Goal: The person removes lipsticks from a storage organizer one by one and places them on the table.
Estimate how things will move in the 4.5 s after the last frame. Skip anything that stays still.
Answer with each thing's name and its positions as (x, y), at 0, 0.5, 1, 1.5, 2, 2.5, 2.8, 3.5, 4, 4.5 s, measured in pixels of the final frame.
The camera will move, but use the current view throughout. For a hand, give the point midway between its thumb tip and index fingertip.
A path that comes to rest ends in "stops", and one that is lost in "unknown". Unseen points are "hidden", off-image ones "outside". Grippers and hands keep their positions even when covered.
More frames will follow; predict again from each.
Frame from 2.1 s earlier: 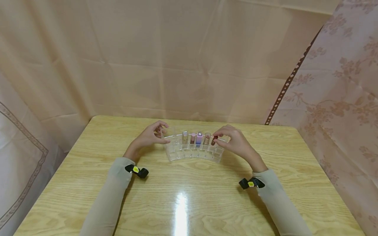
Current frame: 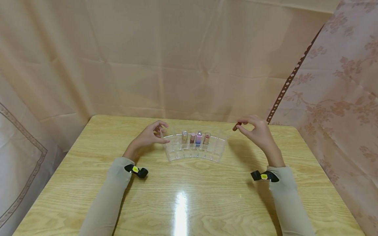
dark red lipstick: (237, 127) (238, 128) (237, 131) (236, 132) (235, 133) (235, 134) stops
right hand: (238, 124) (239, 124) (238, 127) (237, 129) (237, 129) stops

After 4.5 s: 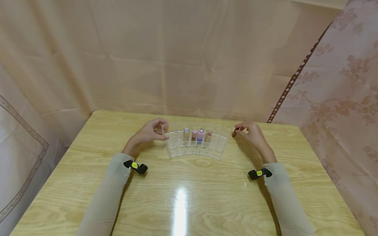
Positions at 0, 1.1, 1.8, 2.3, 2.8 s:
right hand: (236, 129) (236, 129) (235, 129) (236, 126) (234, 122)

